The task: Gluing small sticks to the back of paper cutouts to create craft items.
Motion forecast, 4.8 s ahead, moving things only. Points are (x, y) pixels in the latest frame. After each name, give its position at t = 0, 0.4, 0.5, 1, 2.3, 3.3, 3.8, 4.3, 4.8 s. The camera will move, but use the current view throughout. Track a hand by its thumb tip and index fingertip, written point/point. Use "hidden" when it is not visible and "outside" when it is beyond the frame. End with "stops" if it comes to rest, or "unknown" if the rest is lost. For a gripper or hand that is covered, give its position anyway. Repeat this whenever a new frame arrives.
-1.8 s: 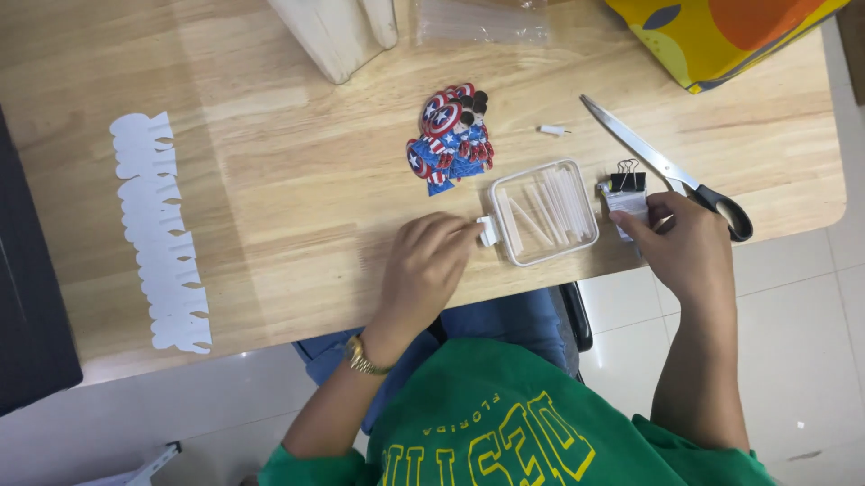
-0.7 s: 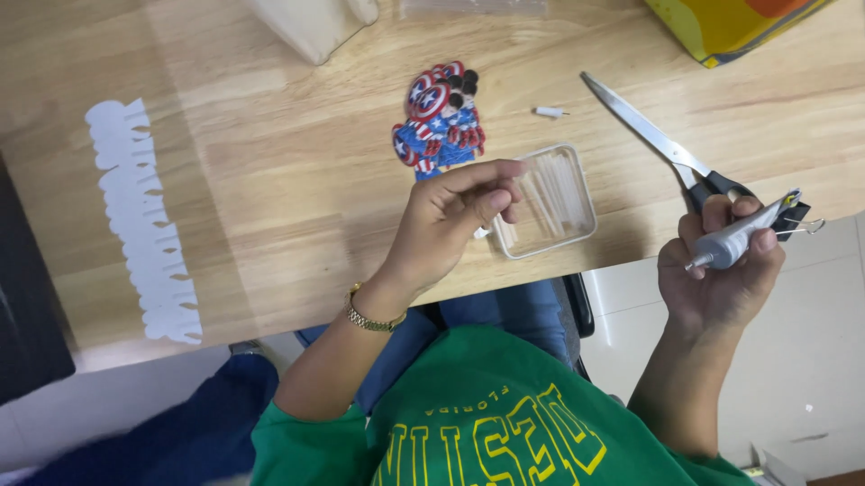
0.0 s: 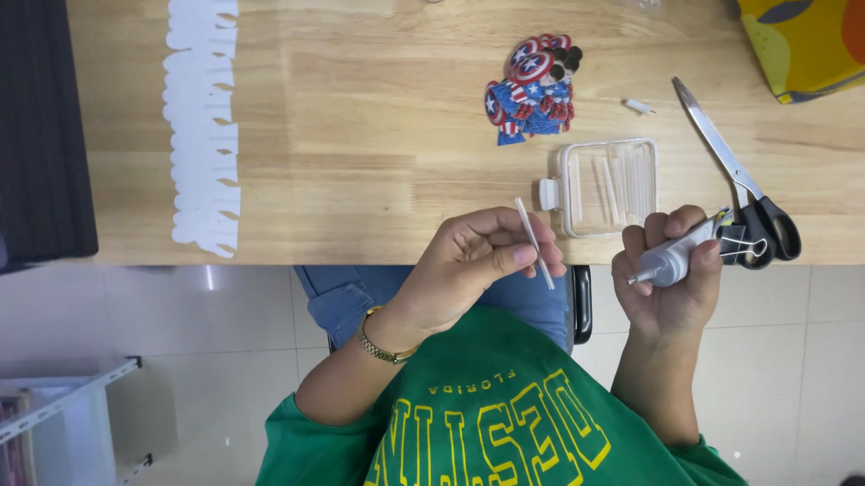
glue tube with black binder clip: (684, 252) (653, 256) (669, 244) (643, 255) (576, 315) (589, 279) (597, 267) (587, 320) (593, 311)
small clear plastic stick: (534, 243) (514, 270) (516, 277) hidden (549, 317) hidden hidden (491, 332) (494, 350)
left hand: (535, 252)/(547, 247) (516, 280)/(525, 271) (525, 289)/(529, 276) (561, 343)/(575, 334) (539, 340)/(548, 328) (480, 324)/(485, 304) (494, 330)/(502, 309) (496, 352)/(505, 334) (501, 373)/(505, 353)
right hand: (713, 245)/(672, 237) (712, 243)/(657, 234) (729, 244)/(675, 208) (704, 238)/(644, 207) (627, 286)/(583, 247) (682, 226)/(580, 239) (662, 219)/(593, 232) (580, 329)/(560, 277) (633, 293)/(577, 274)

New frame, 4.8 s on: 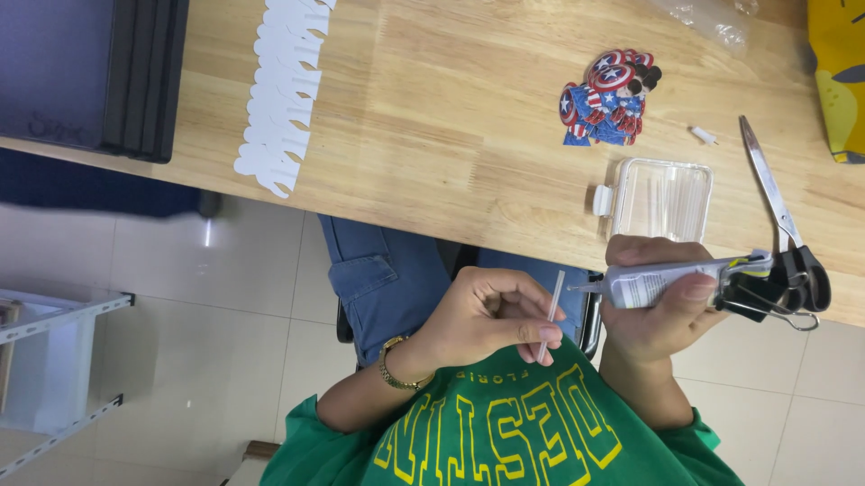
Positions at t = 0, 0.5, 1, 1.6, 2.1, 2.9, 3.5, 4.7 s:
glue tube with black binder clip: (673, 283) (660, 286) (658, 289) (662, 288) (665, 291) (671, 291) (666, 294) (663, 338)
small clear plastic stick: (550, 316) (546, 317) (546, 317) (548, 319) (547, 320) (550, 322) (550, 321) (535, 305)
left hand: (555, 337)/(559, 322) (552, 336)/(555, 323) (552, 338)/(554, 325) (555, 340)/(556, 327) (554, 339)/(553, 328) (555, 344)/(557, 331) (557, 341)/(557, 330) (542, 328)/(545, 312)
right hand: (703, 281)/(639, 262) (680, 285)/(637, 272) (677, 288)/(638, 271) (679, 286)/(650, 270) (680, 289)/(652, 272) (686, 289)/(653, 276) (679, 294)/(706, 270) (663, 373)/(646, 301)

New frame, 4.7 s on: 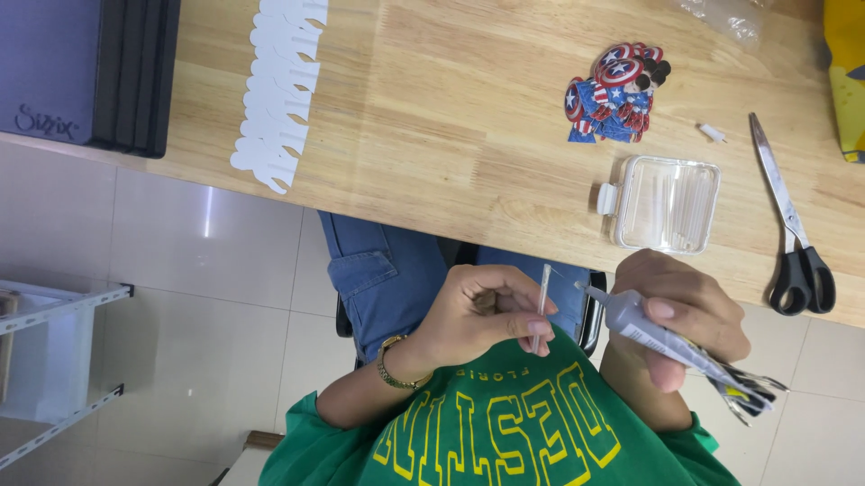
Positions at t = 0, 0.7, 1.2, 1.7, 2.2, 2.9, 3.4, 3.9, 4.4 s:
glue tube with black binder clip: (672, 344) (642, 355) (628, 357) (637, 362) (649, 356) (693, 346) (684, 354) (667, 336) (679, 338)
small clear plastic stick: (541, 308) (548, 326) (542, 327) (535, 332) (527, 326) (545, 319) (538, 313) (534, 301) (533, 296)
left hand: (547, 331)/(550, 315) (548, 355)/(555, 334) (543, 353)/(551, 334) (530, 350)/(545, 339) (521, 346)/(538, 330) (540, 322)/(540, 307) (531, 314)/(532, 301) (532, 296)/(523, 293) (529, 287)/(520, 286)
right hand: (671, 381)/(654, 306) (622, 393)/(622, 321) (599, 391)/(615, 331) (600, 370)/(612, 345) (605, 365)/(628, 347) (712, 342)/(673, 324) (674, 370)/(644, 333) (643, 337)/(635, 317) (665, 347)/(653, 311)

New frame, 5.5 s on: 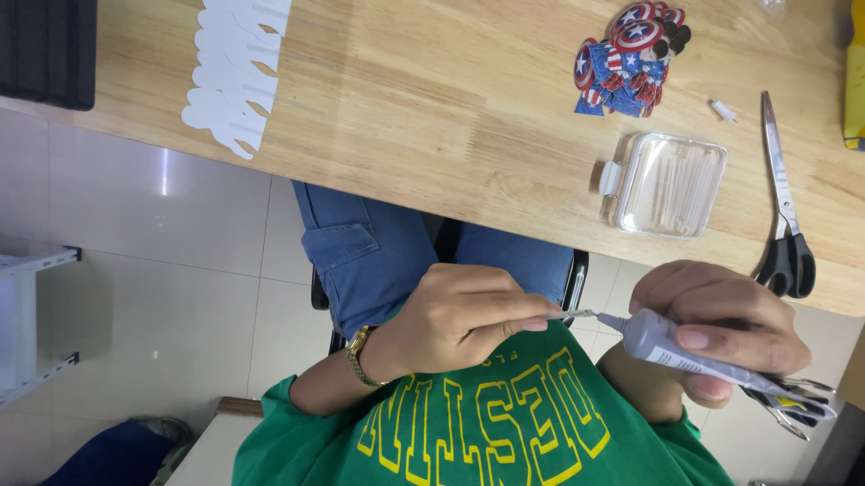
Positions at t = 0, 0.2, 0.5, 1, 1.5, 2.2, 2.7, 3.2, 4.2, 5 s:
glue tube with black binder clip: (700, 358) (704, 357) (706, 344) (703, 337) (698, 325) (705, 312) (695, 364) (716, 296) (735, 233) (735, 233)
small clear plastic stick: (554, 316) (561, 321) (565, 326) (569, 328) (570, 332) (545, 320) (545, 300) (563, 270) (595, 216) (706, 203)
left hand: (543, 324)/(556, 312) (543, 327)/(560, 323) (550, 332)/(564, 332) (552, 334)/(565, 335) (553, 335)/(569, 335) (537, 319)/(551, 319) (543, 316)/(551, 304) (367, 201)/(354, 195) (627, 223)/(617, 226) (618, 95)/(646, 4)
right hand: (720, 394)/(685, 339) (727, 390)/(687, 339) (738, 368)/(695, 325) (739, 356)/(686, 319) (735, 337)/(673, 308) (747, 318)/(685, 295) (745, 378)/(681, 368) outside (612, 231)/(574, 219) (695, 227)/(677, 227)

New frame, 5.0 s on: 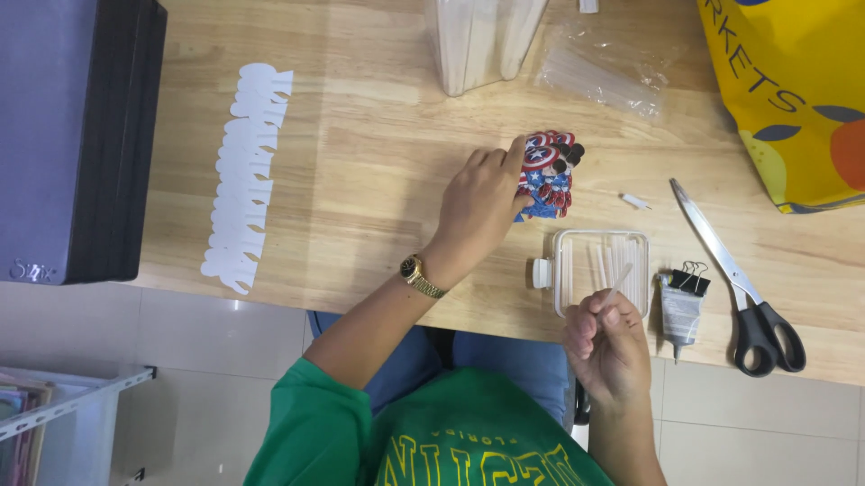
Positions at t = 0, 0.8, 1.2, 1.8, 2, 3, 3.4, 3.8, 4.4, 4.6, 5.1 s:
small clear plastic stick: (614, 289) (629, 284) (627, 280) (629, 279) (616, 283) (471, 369) (466, 365) stops
Captain America paper cutout with white back: (543, 173) (540, 178) (541, 183) (541, 177) (528, 189) (411, 346) (408, 345) (408, 342) stops
left hand: (528, 204)/(522, 140) (516, 204)/(523, 151) (514, 211)/(527, 165) (528, 209)/(536, 149) (533, 236)/(536, 169) (407, 413)/(444, 322) (403, 410)/(440, 320) (406, 406)/(439, 316) stops
right hand: (608, 312)/(594, 313) (625, 304)/(609, 303) (621, 299)/(605, 298) (621, 299)/(607, 297) (613, 301)/(601, 299) (491, 381)/(506, 382) (487, 376)/(500, 381) (491, 371)/(504, 380) (492, 379)/(505, 384) (491, 379)/(504, 386) (490, 371)/(501, 378)

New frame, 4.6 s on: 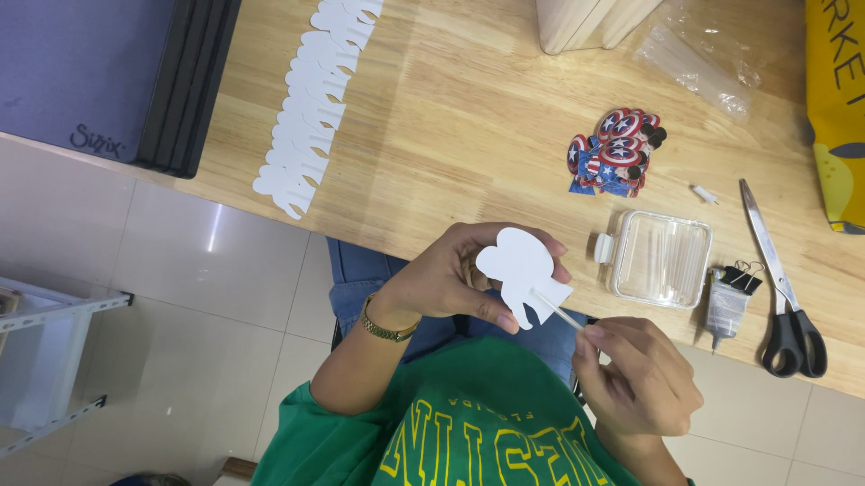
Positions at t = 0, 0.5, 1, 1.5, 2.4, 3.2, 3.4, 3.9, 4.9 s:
small clear plastic stick: (558, 311) (558, 305) (536, 275) (478, 245) (475, 246) (471, 241) (472, 243) (472, 240) (465, 254)
Captain America paper cutout with white back: (522, 273) (521, 271) (496, 249) (448, 234) (448, 232) (447, 231) (447, 233) (449, 232) (439, 248)
left hand: (512, 336)/(556, 252) (512, 332)/(554, 251) (441, 271)/(437, 166) (440, 237)/(447, 233) (447, 233)/(451, 225) (448, 235)/(450, 226) (446, 236)/(451, 228) (448, 238)/(452, 230) (436, 261)/(446, 217)
right hand: (583, 326)/(598, 334) (581, 319)/(593, 327) (551, 283)/(558, 285) (493, 252)/(500, 242) (479, 242)/(480, 242) (471, 242)/(471, 241) (472, 244)/(472, 242) (487, 247)/(487, 242) (474, 265)/(479, 246)

